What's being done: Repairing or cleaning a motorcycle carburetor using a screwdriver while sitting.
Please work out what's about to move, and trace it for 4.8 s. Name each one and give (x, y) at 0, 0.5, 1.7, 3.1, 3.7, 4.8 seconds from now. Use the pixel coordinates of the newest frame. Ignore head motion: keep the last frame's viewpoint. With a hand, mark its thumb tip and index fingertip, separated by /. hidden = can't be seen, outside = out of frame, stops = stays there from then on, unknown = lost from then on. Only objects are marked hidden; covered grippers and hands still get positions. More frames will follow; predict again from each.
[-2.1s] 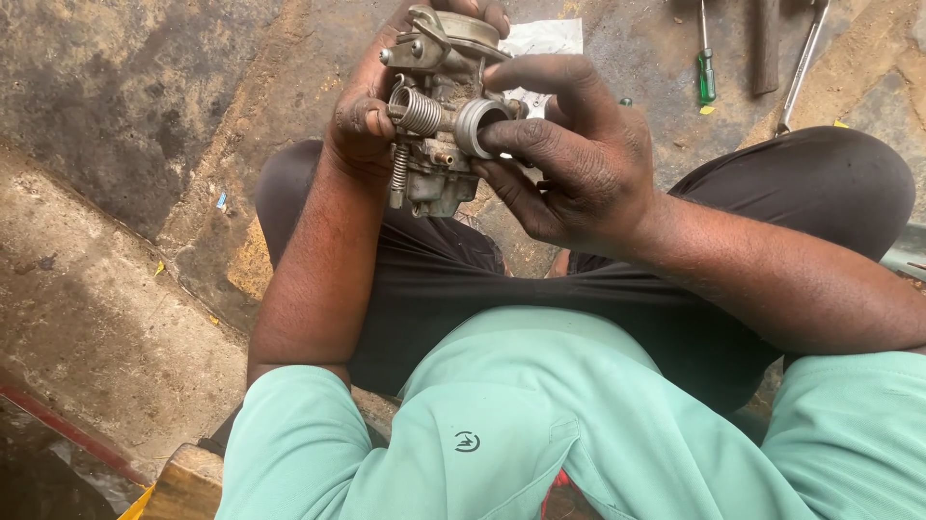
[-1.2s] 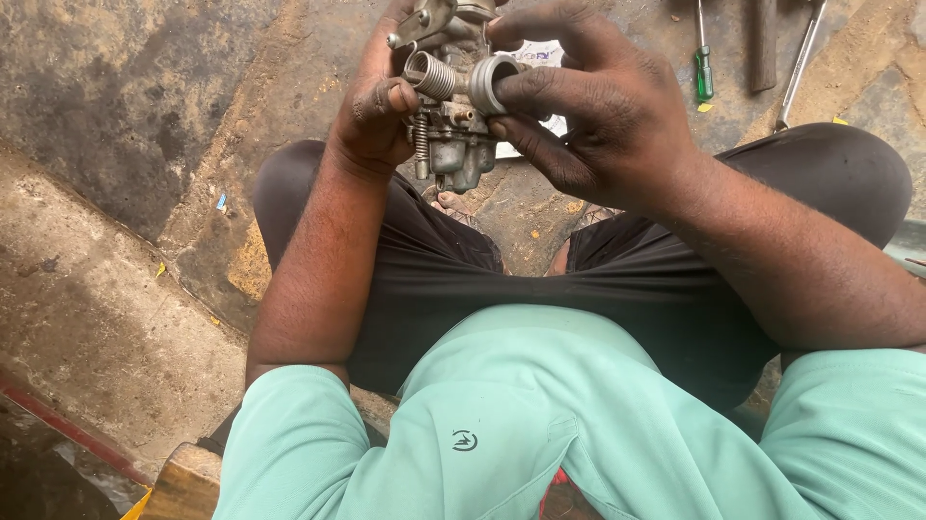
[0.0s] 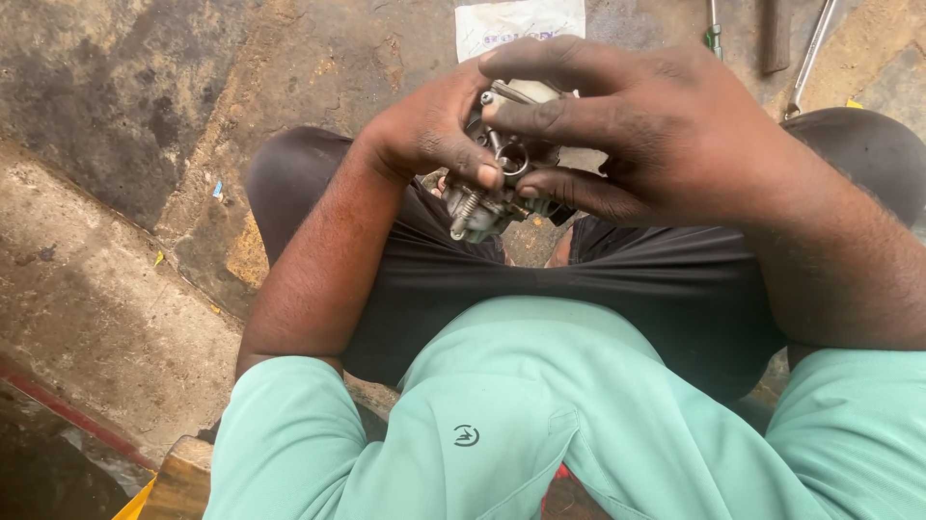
metal motorcycle carburetor: (503, 156) (493, 109) (418, 146) (447, 219) (445, 232) (452, 232)
metal throttle lever plate: hidden hidden hidden (452, 137) (420, 215) (409, 223)
left hand: (493, 182)/(553, 74) (509, 131)/(530, 22) (449, 188)/(384, 141) (433, 205)/(440, 178) (432, 202)/(443, 178) (440, 203)/(443, 180)
right hand: (529, 182)/(502, 116) (521, 134)/(541, 93) (435, 121)/(415, 84) (459, 151)/(443, 125) (417, 205)/(404, 196) (414, 205)/(381, 210)

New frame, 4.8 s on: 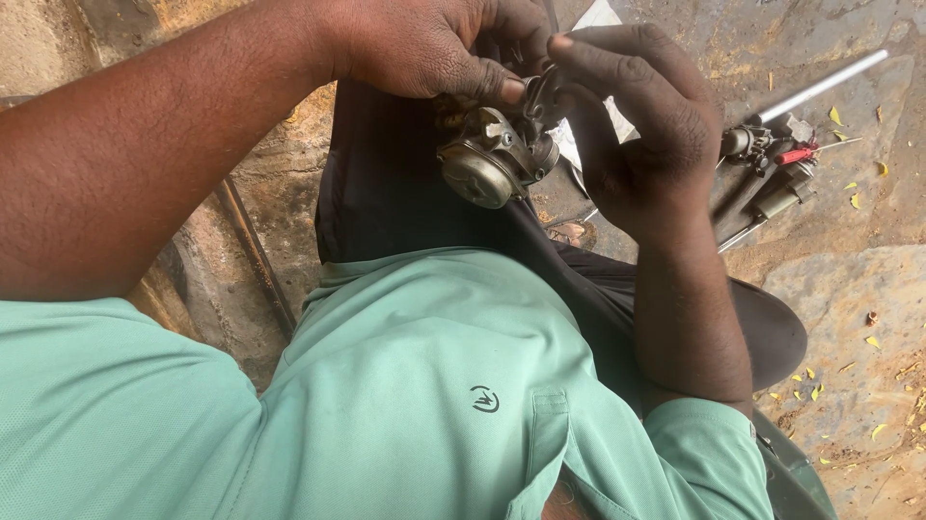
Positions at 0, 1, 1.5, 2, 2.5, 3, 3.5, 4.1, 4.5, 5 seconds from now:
metal motorcycle carburetor: (492, 137) (491, 134) (492, 136) (495, 135) (492, 138) (505, 167) (505, 170) (502, 169) (511, 169) (515, 164)
metal throttle lever plate: (541, 95) (540, 86) (548, 90) (551, 86) (550, 92) (566, 138) (556, 141) (556, 130) (568, 143) (581, 136)
left hand: (523, 102)/(536, 85) (515, 89)/(543, 79) (522, 93)/(532, 90) (512, 107)/(521, 92) (517, 125)/(531, 88) (526, 157)/(542, 116) (529, 150)/(538, 110) (529, 145)/(531, 129) (519, 130)/(546, 107) (543, 149)/(547, 115)
right hand: (555, 84)/(553, 51) (535, 114)/(550, 42) (520, 143)/(563, 61) (503, 127)/(566, 68) (504, 123)/(562, 102) (535, 174)/(587, 132) (534, 160)/(571, 146) (526, 160)/(572, 130) (545, 169)/(575, 132) (557, 153)/(572, 107)

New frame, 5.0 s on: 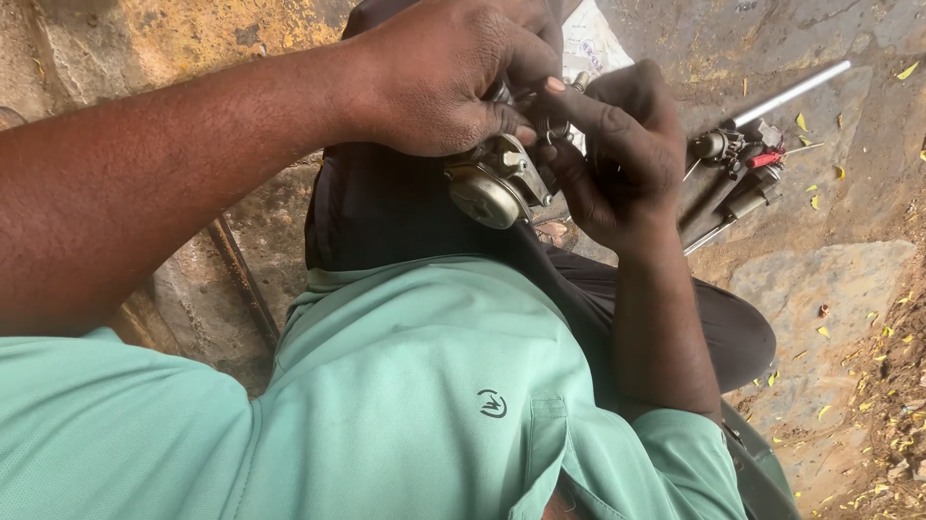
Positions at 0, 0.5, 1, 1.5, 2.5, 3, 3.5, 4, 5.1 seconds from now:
metal motorcycle carburetor: (503, 153) (503, 143) (522, 139) (526, 124) (477, 142) (492, 149) outside outside (552, 8)
metal throttle lever plate: (573, 127) (578, 126) (577, 135) (583, 122) (536, 101) (531, 106) (580, 51) (604, 9) hidden
left hand: (533, 138)/(538, 104) (512, 109)/(561, 52) (525, 174)/(553, 69) (557, 134)/(550, 76) (455, 164)/(499, 72) (459, 171)/(532, 58) (484, 38)/outside (473, 50)/outside (503, 116)/outside
right hand: (548, 144)/(566, 97) (538, 115)/(563, 94) (544, 109)/(575, 109) (557, 102)/(585, 107) (530, 129)/(533, 112) (528, 155)/(521, 130) (565, 91)/(608, 39) (535, 61)/(582, 40) (551, 63)/(560, 68)

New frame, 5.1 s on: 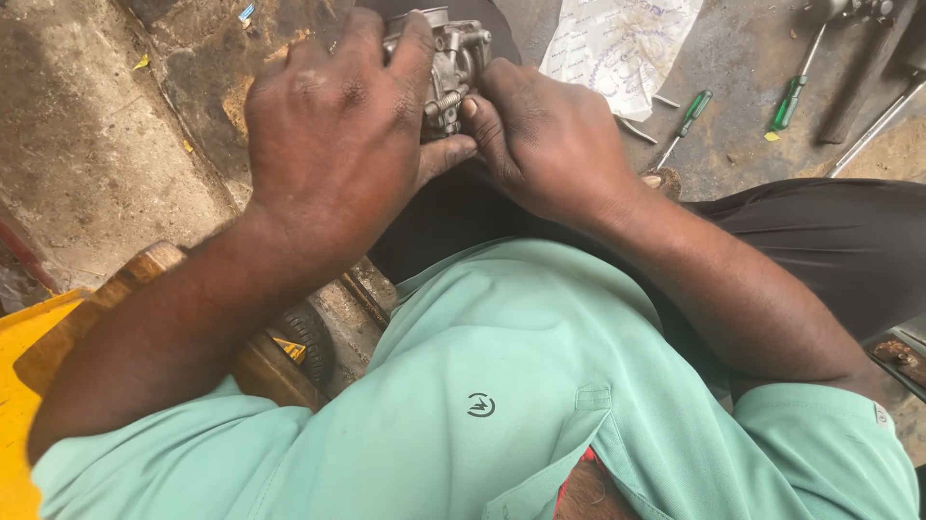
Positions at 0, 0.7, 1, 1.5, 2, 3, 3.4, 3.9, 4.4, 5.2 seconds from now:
metal motorcycle carburetor: (441, 69) (462, 75) (474, 37) (454, 80) (437, 82) (427, 88) (428, 87) (422, 87) (421, 85) (414, 76)
metal throttle lever plate: hidden hidden hidden (488, 84) (494, 79) (462, 91) (459, 92) (449, 101) (450, 100) (437, 110)
left hand: (463, 162)/(411, 16) (469, 119)/(469, 67) (460, 107)/(462, 77) (461, 95)/(448, 75) (453, 109)/(446, 69) (448, 114)/(444, 81) (452, 113)/(443, 76) (441, 108)/(434, 73) (443, 107)/(432, 74) (435, 94)/(445, 70)
right hand: (469, 104)/(491, 97) (468, 97)/(491, 92) (473, 88)/(485, 81) (540, 39)/(528, 25) (529, 64)/(504, 29) (480, 59)/(473, 46) (465, 69)/(461, 63) (471, 92)/(454, 80) (471, 114)/(436, 75) (461, 103)/(412, 91)

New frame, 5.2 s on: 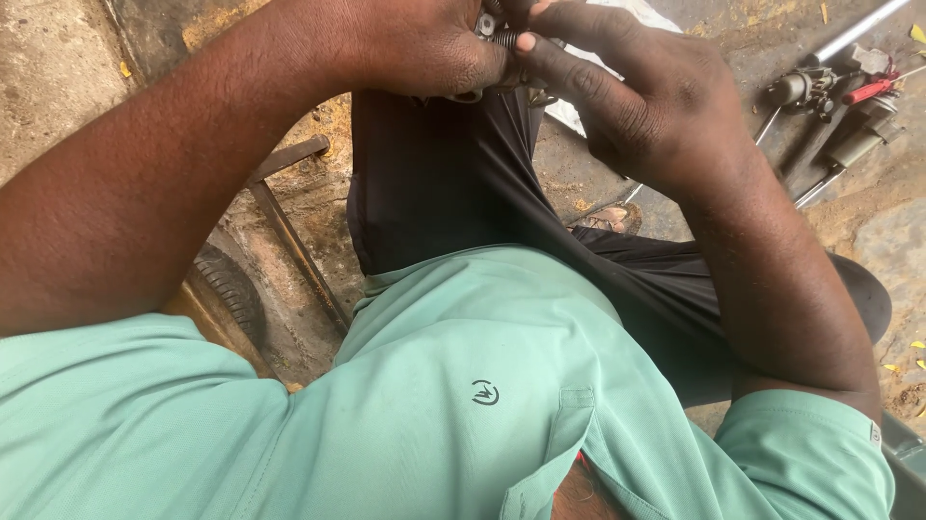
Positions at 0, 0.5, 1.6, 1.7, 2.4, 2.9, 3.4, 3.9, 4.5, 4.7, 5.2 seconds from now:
metal motorcycle carburetor: (489, 40) (482, 40) (475, 53) (465, 50) (470, 43) (475, 43) (483, 43) (486, 41) stops
metal throttle lever plate: (535, 79) (532, 55) (516, 66) (512, 64) (532, 65) (530, 73) (547, 49) stops
left hand: (508, 66)/(520, 45) (516, 75)/(523, 51) (491, 76)/(507, 51) (486, 76)/(503, 44) (495, 80)/(512, 44) (484, 74)/(499, 38) (506, 78)/(510, 37) (510, 71)/(512, 41) (507, 69)/(502, 38) stops
right hand: (551, 82)/(532, 50) (550, 60)/(546, 10) (514, 95)/(532, 28) (511, 96)/(532, 23) (531, 93)/(547, 14) (520, 99)/(537, 30) (576, 48)/(563, 8) (570, 36)/(555, 29) (550, 92)/(549, 14) (548, 83)/(553, 28) (559, 52)/(562, 24)

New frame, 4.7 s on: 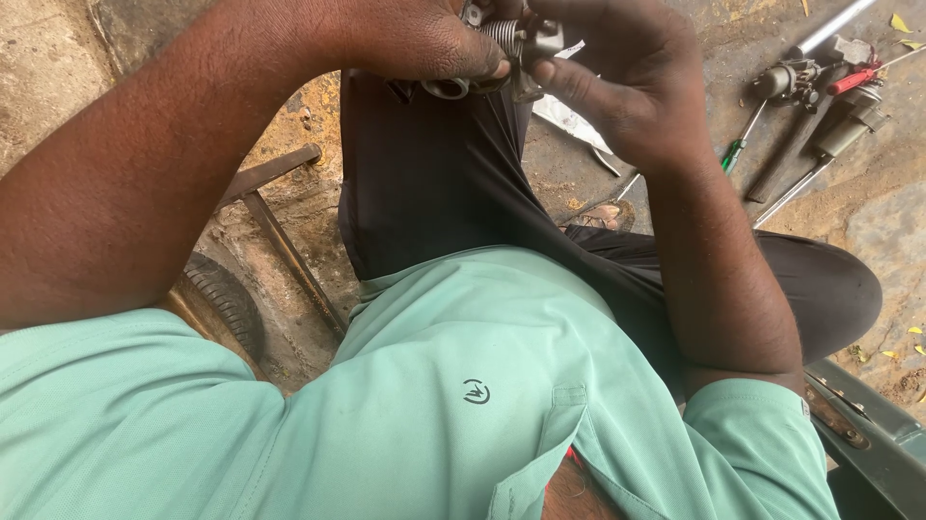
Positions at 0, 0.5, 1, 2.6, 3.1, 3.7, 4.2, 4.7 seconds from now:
metal motorcycle carburetor: (476, 38) (476, 37) (474, 38) (483, 61) (481, 88) (478, 116) (502, 86) (514, 114)
metal throttle lever plate: (537, 46) (532, 49) (529, 50) (538, 75) (538, 93) (538, 114) (541, 95) (542, 90)
right hand: (536, 80)/(540, 25) (547, 50)/(549, 22) (522, 88)/(540, 15) (542, 73)/(560, 77) (597, 45)/(609, 26) (524, 113)/(538, 76) (545, 95)/(542, 65) (531, 109)/(544, 85)

